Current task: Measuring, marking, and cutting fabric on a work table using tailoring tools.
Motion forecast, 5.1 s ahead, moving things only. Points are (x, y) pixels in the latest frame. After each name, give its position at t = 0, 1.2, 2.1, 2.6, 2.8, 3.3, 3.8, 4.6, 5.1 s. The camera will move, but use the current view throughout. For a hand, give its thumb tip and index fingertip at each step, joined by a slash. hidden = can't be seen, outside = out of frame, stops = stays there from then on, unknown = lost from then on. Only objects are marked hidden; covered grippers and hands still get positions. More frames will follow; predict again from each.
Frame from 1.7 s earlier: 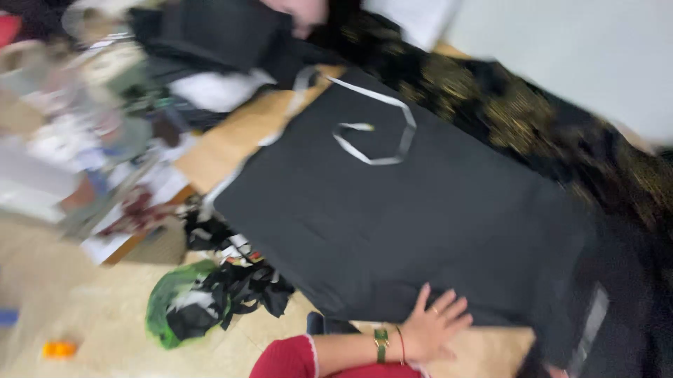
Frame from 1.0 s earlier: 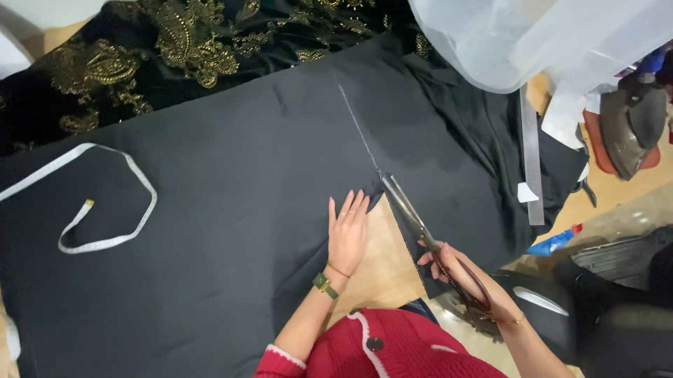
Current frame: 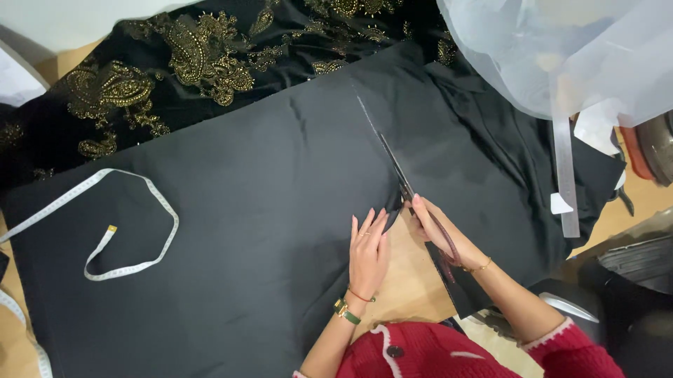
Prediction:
large tailor's scissors: (412, 200) (394, 162) (387, 147) (406, 163) (431, 169) (463, 152) (393, 198) (323, 304) (282, 266)
plain black fabric panel: (221, 257) (220, 253) (219, 250) (216, 248) (217, 266) (221, 262) (229, 248) (224, 266) (228, 236)
left hand: (384, 232)/(388, 214) (382, 233)/(388, 214) (383, 234)/(389, 216) (362, 226)/(362, 211) (296, 214)/(289, 198) (245, 332)/(215, 333) outside outside (197, 326)/(191, 317)
right hand: (413, 193)/(406, 219) (393, 150)/(394, 177) (384, 136)/(386, 158) (403, 162)/(399, 178) (424, 179)/(435, 172) (450, 168)/(470, 171) (395, 223)/(402, 204) (338, 304)/(316, 299) (287, 279)/(283, 261)

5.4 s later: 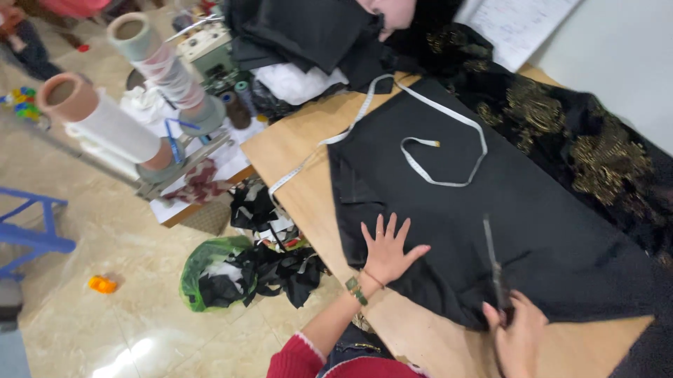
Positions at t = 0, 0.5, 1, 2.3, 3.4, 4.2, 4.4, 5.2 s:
large tailor's scissors: (501, 296) outside outside outside outside (561, 274) (561, 277) (557, 290)
plain black fabric panel: (468, 220) (463, 211) (465, 217) (461, 226) (445, 217) (436, 228) (438, 221) (432, 228)
white measuring tape: (475, 125) (475, 125) (475, 125) (475, 125) (478, 135) (447, 123) (451, 126) (448, 130)
gold-embellished black velvet: (608, 163) (608, 163) (608, 163) (608, 163) (599, 169) (608, 163) (608, 163) (598, 183)
left hand: (427, 249)/(408, 220) (471, 304)/(476, 261) (454, 276)/(461, 234) (447, 255)/(450, 223) (467, 138)/(466, 118) (438, 104)/(434, 85) (441, 106)/(437, 86) (434, 104)/(438, 87)
right hand: (486, 308)/(507, 300) outside outside outside outside (544, 276)/(573, 279) (544, 280)/(572, 283) (539, 293)/(566, 295)

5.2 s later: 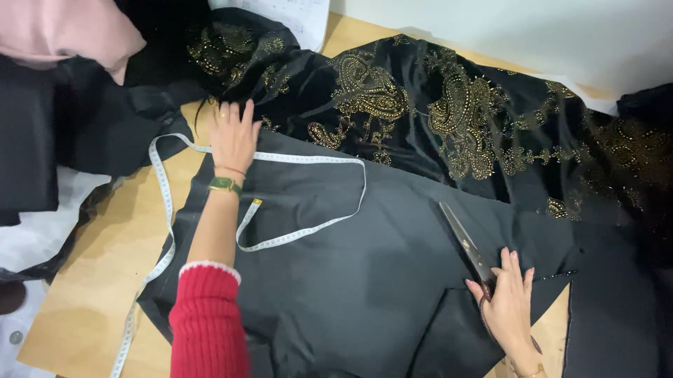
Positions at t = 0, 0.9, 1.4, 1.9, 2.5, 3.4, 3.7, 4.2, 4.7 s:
large tailor's scissors: (483, 273) (510, 284) (486, 304) (464, 322) (513, 365) outside outside (617, 247) (606, 223)
plain black fabric panel: (342, 268) (353, 268) (358, 295) (367, 298) (358, 268) (346, 274) (353, 277) (344, 271) (352, 266)
plain black fabric remnant: (620, 315) (620, 315) (620, 315) (620, 315) (620, 315) (620, 315) (620, 315) outside outside
gold-embellished black velvet: (465, 126) (461, 121) (461, 121) (461, 121) (461, 121) (461, 121) (461, 121) (459, 116) (449, 116)
left hand: (260, 123)/(250, 101) (273, 220)/(248, 193) (323, 373)/(290, 342) outside/(321, 377) (295, 172)/(277, 149) (366, 221)/(355, 196) (455, 281)/(448, 244) (472, 208)/(477, 180) (473, 203)/(473, 174)
right hand: (469, 285)/(493, 274) (493, 300)/(516, 286) unknown

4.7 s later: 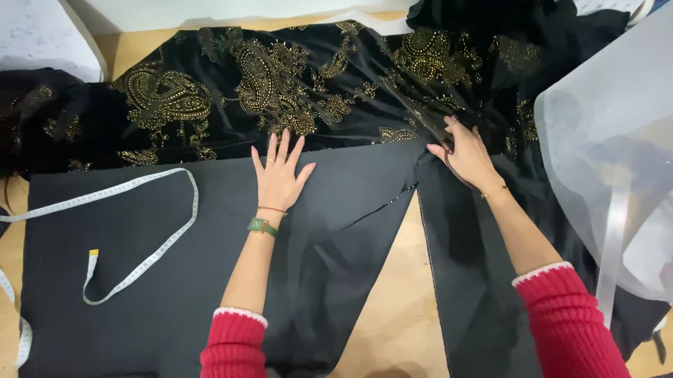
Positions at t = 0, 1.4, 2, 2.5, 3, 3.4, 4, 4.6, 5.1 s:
large tailor's scissors: (440, 134) (450, 136) (467, 209) (477, 199) (460, 248) (439, 221) (435, 210) stops
plain black fabric remnant: (505, 262) (500, 267) (516, 279) (516, 281) (529, 276) stops
left hand: (314, 165)/(303, 138) (407, 176)/(404, 144) (433, 206)/(414, 164) (404, 189)/(400, 183) (406, 187)/(402, 183) stops
right hand: (429, 146)/(445, 131) (435, 145)/(452, 131) (453, 221)/(453, 218) (462, 201)/(478, 188) (467, 249)/(448, 269) (439, 216)/(430, 235) (435, 207)/(423, 223) (435, 210)/(429, 225) (435, 209)/(427, 233)

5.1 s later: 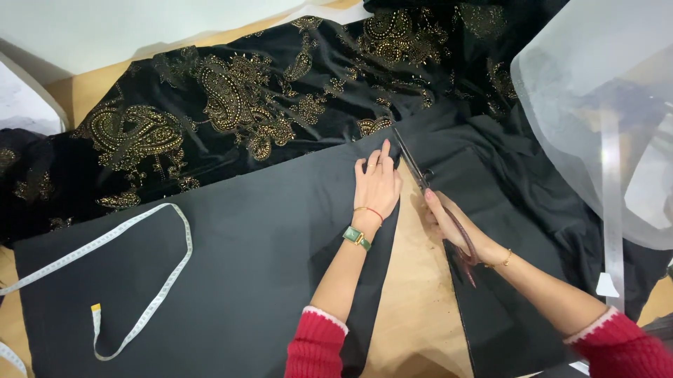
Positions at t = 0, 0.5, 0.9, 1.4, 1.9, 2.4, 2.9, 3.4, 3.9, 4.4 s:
large tailor's scissors: (427, 192) (427, 188) (440, 192) (471, 122) (460, 107) (452, 101) (449, 100) (450, 100) (443, 104) (429, 112)
plain black fabric panel: (213, 292) (215, 295) (217, 299) (235, 291) (239, 290) stops
left hand: (395, 171)/(391, 171) (394, 170)/(391, 168) (396, 172)/(389, 166) (409, 156)/(372, 132) (424, 166)/(391, 136) stops
right hand: (426, 191)/(424, 216) (427, 188)/(421, 209) (445, 181)/(432, 205) (496, 106)/(478, 121) (509, 91)/(477, 96) (466, 107)/(436, 109) (465, 105)/(438, 108) (465, 104)/(438, 111) (454, 113)/(427, 117) (441, 119)/(418, 121)

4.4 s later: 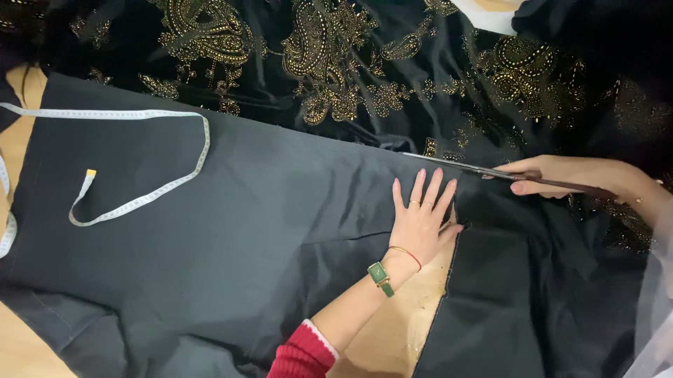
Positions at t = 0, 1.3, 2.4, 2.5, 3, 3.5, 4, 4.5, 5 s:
large tailor's scissors: (505, 174) (476, 172) (465, 170) (452, 166) (442, 164) (466, 180) (473, 229) (425, 201) (350, 212)
plain black fabric panel: (219, 242) (215, 239) (218, 241) (219, 240) (221, 240) (227, 232) (230, 229) (247, 217) (231, 225)
left hand: (461, 227)/(454, 181) (434, 194)/(395, 158) (423, 193)/(387, 170) (424, 193)/(389, 169) (425, 195)/(392, 169) (431, 201)/(400, 178) (385, 299)/(368, 261) (324, 310)/(323, 308) (215, 269)/(217, 263)
right hand: (513, 190)/(486, 175) (489, 171)/(463, 184) (478, 182)/(457, 185) (464, 178)/(447, 183) (450, 175)/(444, 181) (485, 202)/(464, 202) (469, 252)/(468, 245) (408, 211)/(427, 211) (362, 237)/(365, 211)

